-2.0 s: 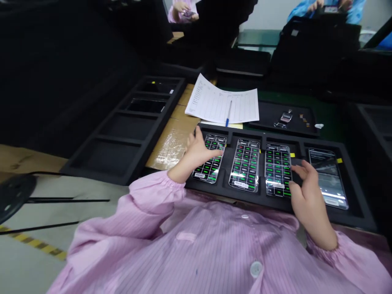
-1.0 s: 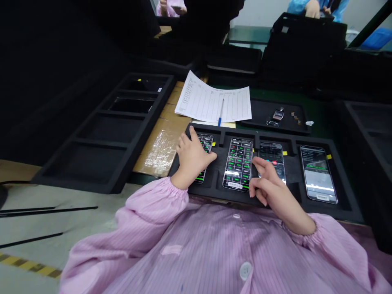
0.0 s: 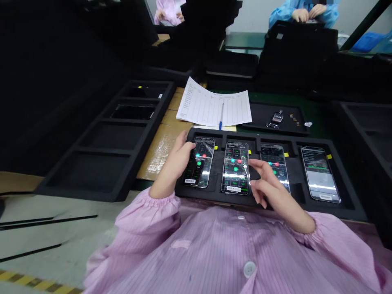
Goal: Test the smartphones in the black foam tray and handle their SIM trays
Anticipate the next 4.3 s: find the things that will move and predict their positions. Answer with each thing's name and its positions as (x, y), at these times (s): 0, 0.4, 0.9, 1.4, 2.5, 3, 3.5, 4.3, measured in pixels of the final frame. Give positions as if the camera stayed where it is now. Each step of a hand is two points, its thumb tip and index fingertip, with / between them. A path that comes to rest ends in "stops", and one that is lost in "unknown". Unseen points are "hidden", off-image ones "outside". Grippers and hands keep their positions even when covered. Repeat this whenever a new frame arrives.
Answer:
smartphone with yellow tag: (319, 173) (319, 173) (319, 173) (319, 173) (319, 173) (322, 168) (328, 169) (338, 147)
left hand: (193, 145)/(187, 131) (200, 166)/(207, 157) (194, 174)/(202, 161) (201, 176)/(208, 156) (238, 177)/(256, 162) (335, 182)/(318, 156) (337, 159)/(335, 162) (364, 160)/(348, 140)
right hand: (250, 182)/(248, 163) (248, 175)/(239, 164) (253, 183)/(243, 173) (291, 179)/(284, 169) (308, 186)/(298, 172) (351, 187)/(349, 169) (386, 195)/(372, 179) (329, 188)/(317, 196)

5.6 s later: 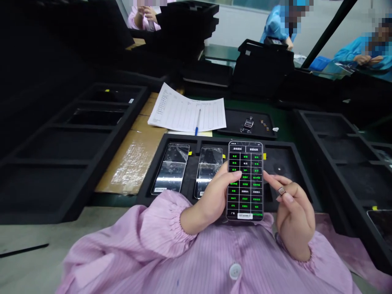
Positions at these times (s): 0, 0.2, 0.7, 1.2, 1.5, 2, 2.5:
smartphone with yellow tag: (246, 180) (243, 179) (242, 178) (244, 178) (246, 178) (271, 179) hidden
small SIM tray: (281, 191) (280, 188) (274, 213) (283, 206) (282, 203) (263, 123) hidden
left hand: (244, 172)/(247, 163) (242, 169)/(246, 162) (238, 166)/(242, 162) (242, 167)/(245, 162) (245, 167)/(247, 163) (271, 168)/(264, 166) unknown
right hand: (283, 193)/(282, 206) (281, 192)/(280, 203) (272, 215)/(273, 222) (284, 210)/(284, 216) (285, 203)/(284, 211) (269, 125)/(272, 127) (269, 123)/(261, 120)

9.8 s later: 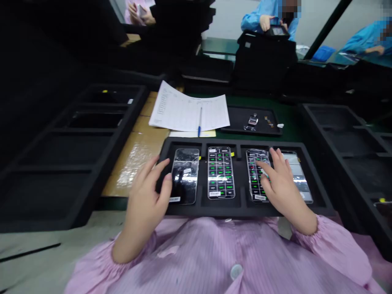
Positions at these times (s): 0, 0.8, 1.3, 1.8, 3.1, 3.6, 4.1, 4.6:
left hand: (169, 175)/(168, 161) (194, 176)/(186, 149) (194, 171)/(191, 147) (192, 171)/(181, 151) (211, 157)/(216, 152) (212, 158)/(217, 152) (215, 163)/(222, 155) (219, 174)/(225, 166)
right hand: (262, 174)/(254, 164) (233, 182)/(230, 168) (231, 184)/(228, 173) (295, 174)/(298, 164) (301, 176)/(291, 167) (300, 185)/(291, 181) (276, 169)/(267, 162) (269, 172)/(260, 160)

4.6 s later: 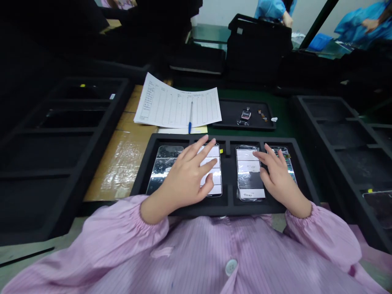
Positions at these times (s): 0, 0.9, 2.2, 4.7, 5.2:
smartphone with white labels: (209, 170) (209, 170) (209, 170) hidden (9, 240)
left hand: (210, 174)/(217, 165) (191, 183)/(200, 169) (189, 185)/(197, 171) unknown
right hand: (263, 169)/(253, 156) (263, 172)/(252, 168) (270, 180)/(264, 166) unknown

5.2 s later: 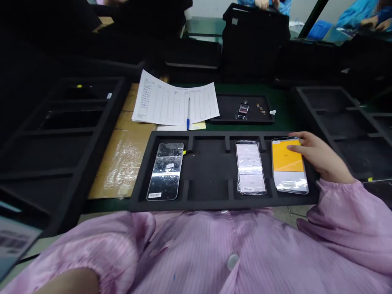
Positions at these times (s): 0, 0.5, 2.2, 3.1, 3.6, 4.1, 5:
smartphone with white labels: (17, 233) (200, 157) (211, 165) stops
left hand: (152, 195)/(139, 162) (205, 148)/(202, 129) (196, 140)/(185, 120) (190, 178)/(197, 169) (203, 180)/(208, 162) (193, 187)/(202, 171) (192, 197)/(201, 186)

